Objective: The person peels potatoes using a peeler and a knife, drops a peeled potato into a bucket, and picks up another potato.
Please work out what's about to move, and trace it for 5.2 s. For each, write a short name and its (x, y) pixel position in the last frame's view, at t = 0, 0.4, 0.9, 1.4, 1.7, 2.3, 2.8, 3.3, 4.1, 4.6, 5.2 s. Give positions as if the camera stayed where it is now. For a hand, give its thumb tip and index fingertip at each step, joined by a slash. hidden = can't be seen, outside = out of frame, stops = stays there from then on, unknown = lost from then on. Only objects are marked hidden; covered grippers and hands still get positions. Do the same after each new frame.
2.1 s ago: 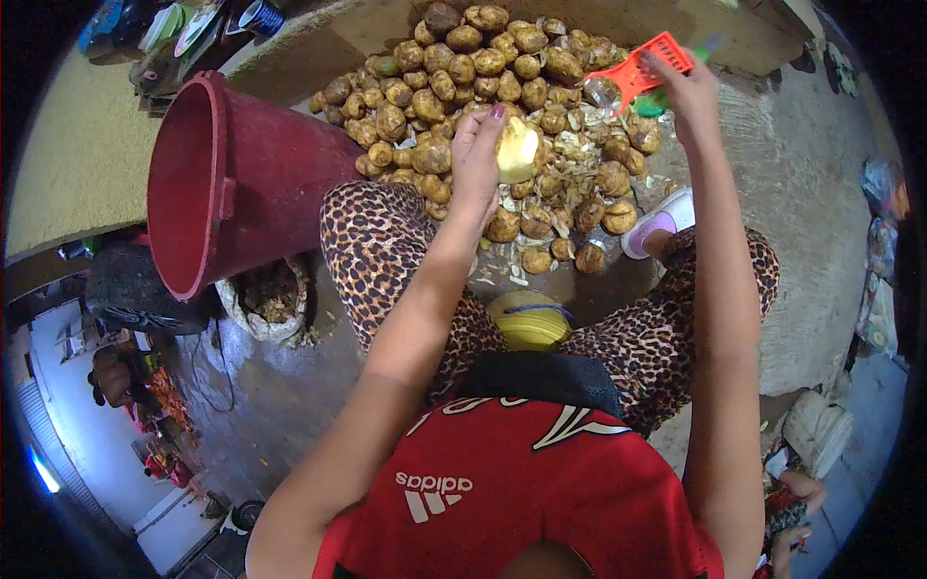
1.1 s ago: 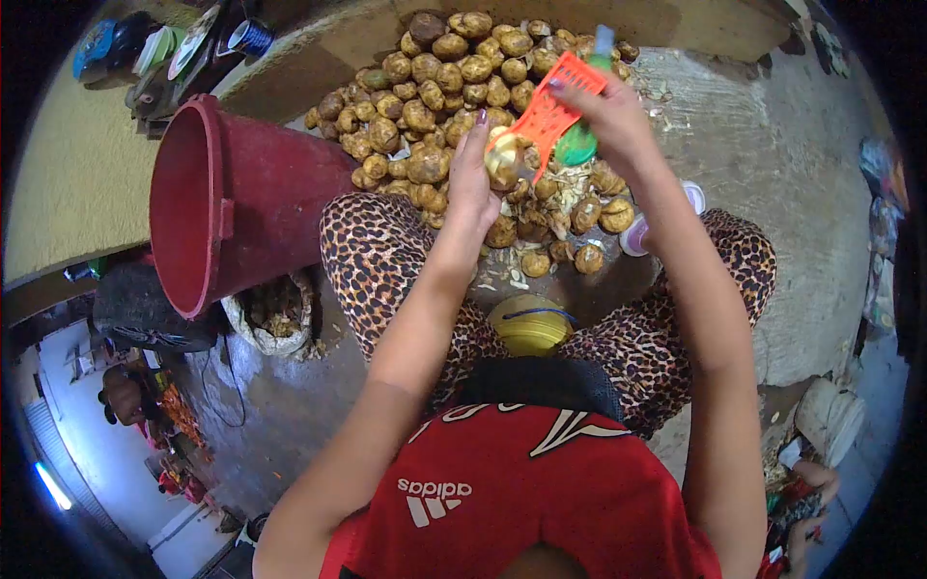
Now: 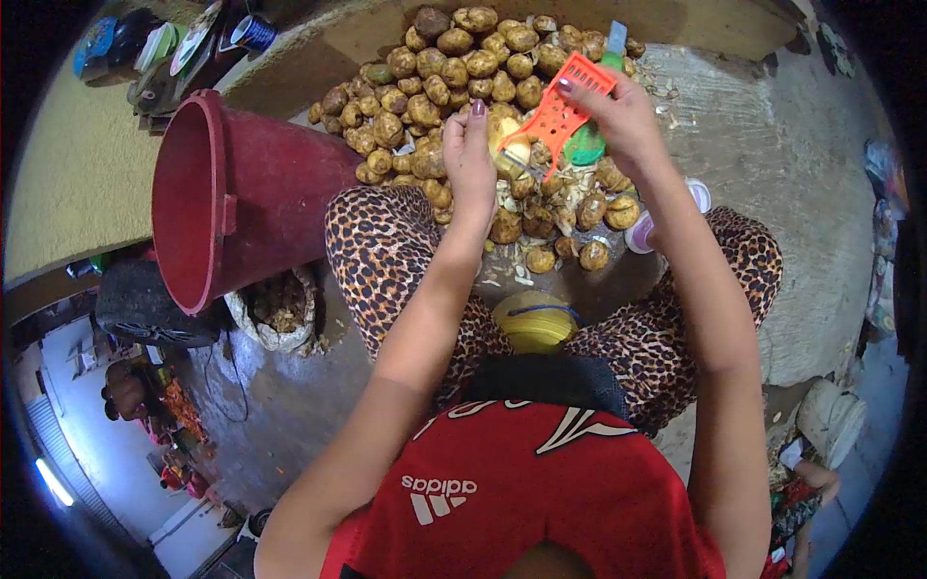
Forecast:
partly peeled potato: (508, 148) (505, 146) (501, 153) (508, 153) (514, 158) (507, 143) (502, 145) (518, 148) (512, 144) (522, 150) (538, 148)
orange plastic peeler: (558, 113) (545, 116) (542, 112) (558, 95) (605, 62) (614, 68) (539, 118) (561, 102) (545, 105) (560, 100) (592, 81)
green-handled knife: (610, 64) (603, 62) (595, 57) (614, 48) (662, 42) (682, 38) (594, 57) (613, 52) (606, 53) (622, 50) (655, 45)
left hand: (475, 107)/(484, 117) (477, 109)/(487, 120) (474, 110)/(508, 117) (484, 111)/(517, 122) (495, 116)/(531, 130) (468, 107)/(520, 121) (462, 114)/(516, 109) (484, 112)/(521, 119) (455, 110)/(525, 109) (547, 196)/(540, 128) (559, 191)/(547, 123)
right hand: (573, 78)/(573, 72) (556, 91)/(559, 79) (548, 92)/(550, 77) (564, 67)/(563, 61) (610, 42)/(604, 38) (617, 52)/(618, 44) (542, 99)/(548, 87) (575, 73)/(572, 64) (559, 73)/(560, 64) (570, 72)/(574, 59) (607, 59)/(608, 50)

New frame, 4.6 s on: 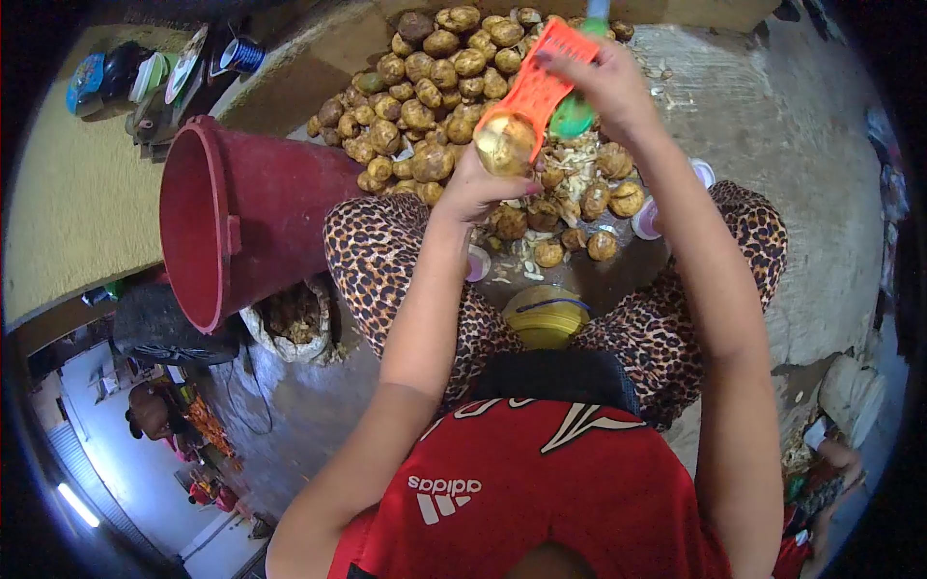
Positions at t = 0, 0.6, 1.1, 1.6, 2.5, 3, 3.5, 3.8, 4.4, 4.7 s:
partly peeled potato: (504, 146) (520, 142) (506, 152) (507, 148) (486, 147) (496, 143) (494, 149) (498, 151) (511, 148) (521, 184)
orange plastic peeler: (536, 91) (568, 69) (534, 96) (547, 81) (517, 110) (524, 101) (525, 103) (586, 55) (597, 84) (555, 134)
green-handled knife: (592, 32) (628, 23) (587, 30) (604, 29) (576, 46) (582, 35) (575, 44) (654, 22) (630, 112) (621, 71)
left hand: (533, 190)/(521, 123) (545, 184)/(528, 117) (533, 184)/(535, 134) (518, 184)/(525, 132) (444, 116)/(492, 109) (461, 105)/(506, 112) (453, 114)/(502, 117) (462, 115)/(502, 121) (540, 179)/(522, 138) (546, 219)/(527, 160)
right hand: (541, 61)/(546, 48) (580, 44)/(581, 35) (541, 63)/(539, 50) (553, 51)/(553, 45) (518, 93)/(530, 75) (532, 78)/(537, 64) (533, 74)/(533, 62) (583, 43)/(595, 34) (614, 57)/(610, 49) (565, 107)/(571, 93)

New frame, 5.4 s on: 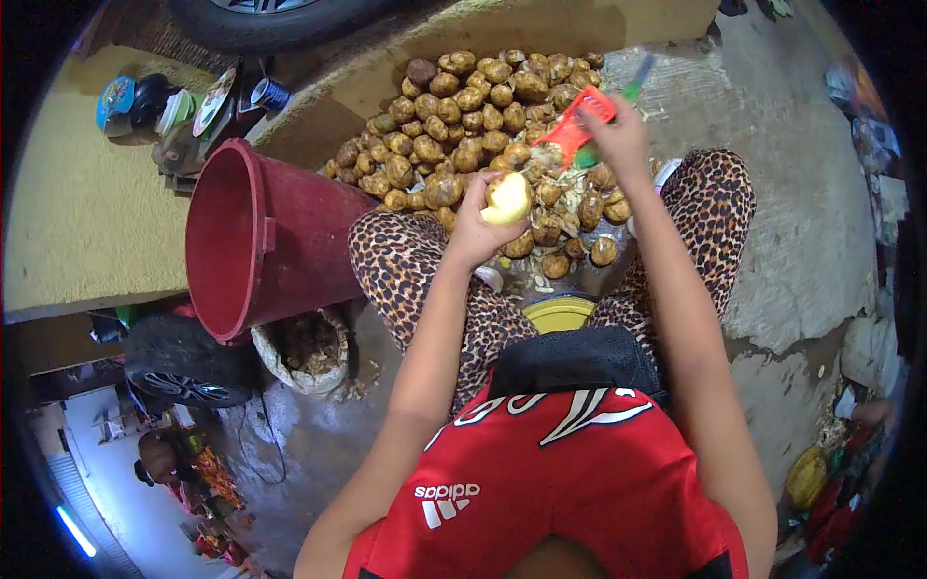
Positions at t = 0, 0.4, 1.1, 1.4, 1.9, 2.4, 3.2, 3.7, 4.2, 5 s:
partly peeled potato: (507, 198) (500, 188) (510, 197) (512, 192) (511, 192) (514, 190) (493, 186) (495, 185) (506, 170) (510, 183)
orange plastic peeler: (572, 129) (576, 121) (550, 145) (554, 143) (547, 156) (556, 138) (529, 164) (605, 108) (604, 114) (542, 176)
green-handled knife: (630, 93) (598, 142) (603, 93) (606, 91) (592, 108) (612, 91) (583, 107) (669, 79) (628, 136) (570, 192)
left hand: (530, 223)/(506, 179) (497, 180)/(501, 163) (492, 168)/(508, 167) (486, 167)/(507, 166) (478, 160)/(511, 162) (489, 164)/(500, 160) (473, 161)/(485, 161) (472, 159)/(483, 160) (530, 181)/(499, 152) (524, 190)/(496, 163)
right hand: (583, 114)/(591, 106) (590, 103)/(591, 97) (556, 127)/(565, 115) (562, 123)/(569, 113) (548, 136)/(557, 131) (568, 118)/(579, 110) (536, 148)/(547, 135) (617, 89)/(626, 90) (624, 100)/(618, 97) (549, 151)/(537, 151)

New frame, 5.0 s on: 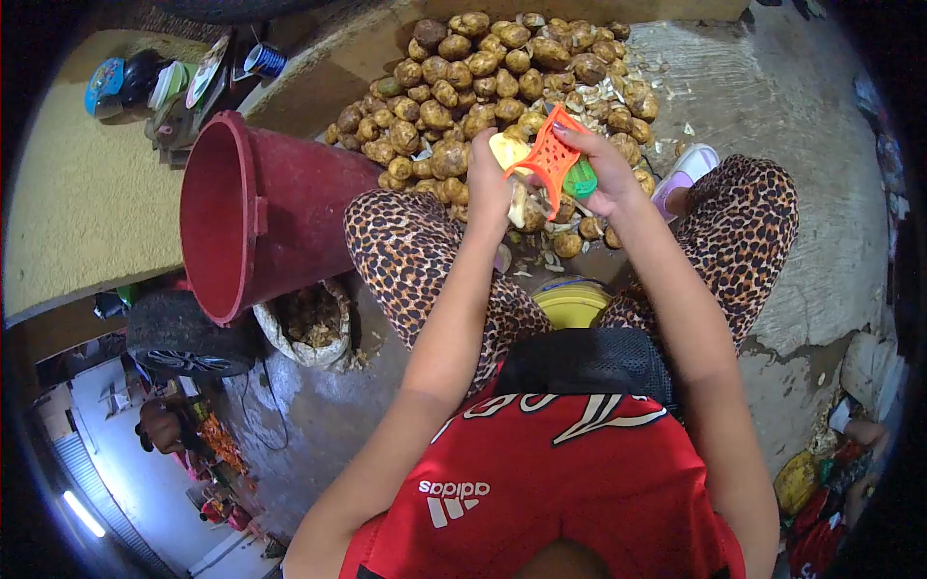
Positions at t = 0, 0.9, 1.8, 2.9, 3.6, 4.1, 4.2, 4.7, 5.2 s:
partly peeled potato: (510, 155) (525, 152) (562, 178) (547, 154) (554, 168) stops
orange plastic peeler: (549, 156) (616, 108) (618, 118) (613, 102) (592, 131) (634, 102) (618, 113) (634, 103) (625, 109)
green-handled knife: (581, 177) (641, 134) (651, 140) (645, 130) (644, 88) (689, 81) (668, 88) (685, 76) (682, 81)
left hand: (525, 164)/(494, 131) (552, 170)/(516, 134) (587, 216)/(573, 147) (558, 179)/(545, 131) (568, 195)/(544, 138) (573, 191)/(551, 135) (577, 192)/(557, 139) (569, 199)/(559, 149) (571, 193)/(554, 142)
right hand: (560, 129)/(545, 127) (637, 86)/(627, 84) (631, 92)/(613, 93) (637, 91)/(623, 92) (602, 111)/(612, 103) (645, 83)/(648, 77) (628, 94)/(628, 83) (646, 83)/(647, 74) (637, 88)/(639, 83)

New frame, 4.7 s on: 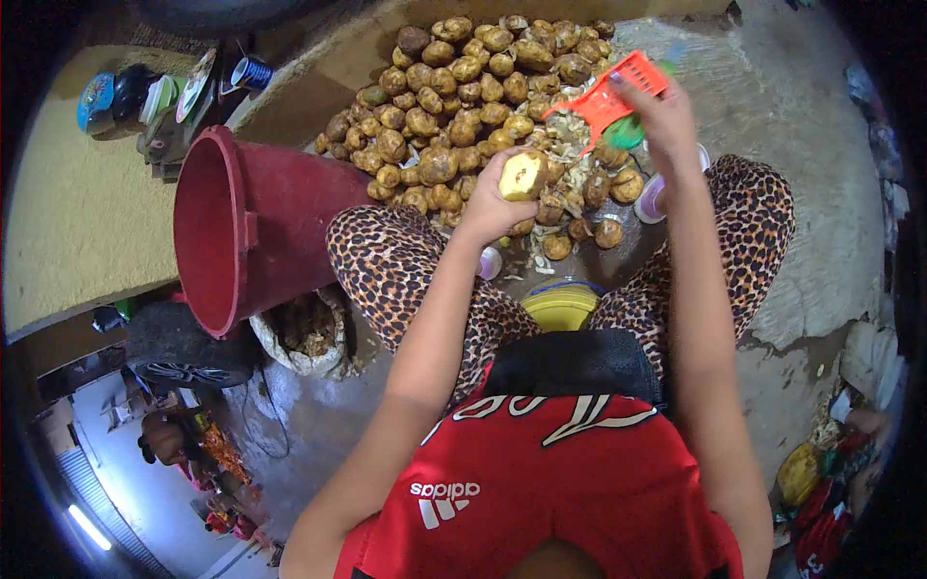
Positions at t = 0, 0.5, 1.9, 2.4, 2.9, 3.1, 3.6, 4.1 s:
partly peeled potato: (523, 174) (519, 170) (529, 179) (532, 187) (516, 176) (503, 179) stops
orange plastic peeler: (604, 103) (594, 110) (560, 134) (636, 90) (576, 112) (533, 142) (618, 84) (610, 97)
green-handled knife: (659, 72) (656, 77) (615, 78) (706, 57) (639, 74) (593, 80) (693, 59) (680, 70)
left hand: (538, 206)/(527, 154) (540, 200)/(521, 147) (537, 211)/(546, 154) (524, 223)/(540, 167) (485, 146)/(531, 143) (464, 147)/(517, 147) (482, 154)/(517, 153) (477, 157)/(504, 152)
right hand: (616, 82)/(617, 71) (607, 86)/(610, 81) (567, 112)/(573, 98) (639, 67)/(648, 59) (584, 89)/(591, 84) (537, 117)/(549, 106) (631, 65)/(639, 63) (617, 77)/(625, 75)

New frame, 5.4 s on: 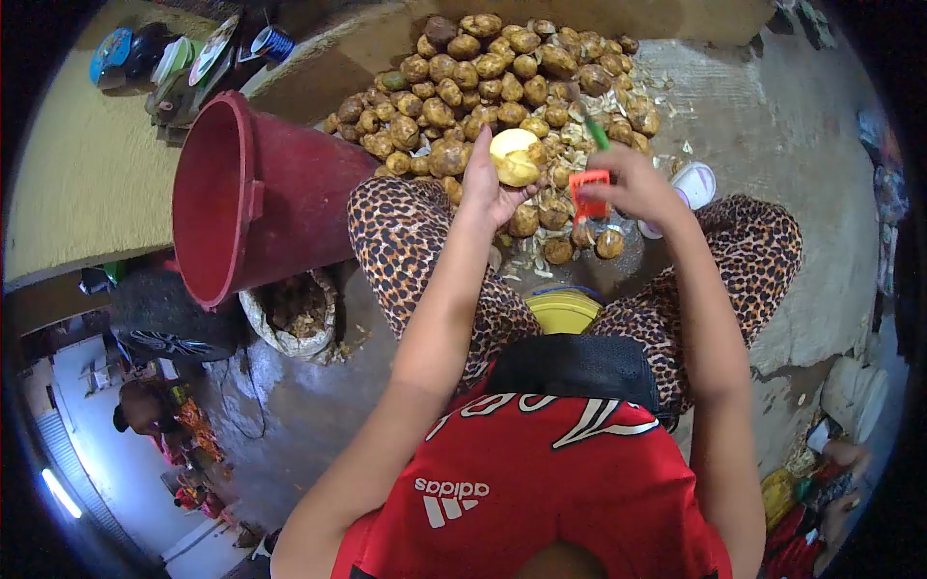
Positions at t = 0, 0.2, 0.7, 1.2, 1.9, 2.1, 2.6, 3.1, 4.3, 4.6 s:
partly peeled potato: (516, 156) (521, 158) (525, 155) (521, 153) (531, 162) (531, 162) (530, 161) (520, 150) (519, 133) (520, 143)
orange plastic peeler: (589, 195) (568, 208) (556, 202) (565, 209) (594, 230) (596, 228) (587, 227) (562, 229) (586, 158) (602, 87)
green-handled knife: (594, 129) (557, 163) (542, 166) (543, 160) (563, 165) (565, 165) (559, 167) (543, 161) (601, 90) (630, 115)
left hand: (487, 128)/(531, 140) (492, 130)/(535, 142) (494, 129)/(533, 139) (492, 127)/(529, 138) (511, 127)/(544, 152) (515, 128)/(546, 153) (513, 126)/(542, 151) (499, 119)/(533, 135) (500, 110)/(522, 111) (491, 111)/(527, 121)
right hand: (590, 190)/(595, 177) (579, 212)/(582, 199) (574, 196)/(571, 191) (570, 210)/(575, 199) (591, 226)/(610, 209) (593, 222)/(610, 208) (585, 224)/(600, 211) (558, 222)/(572, 213) (589, 138)/(596, 137) (619, 79)/(612, 73)

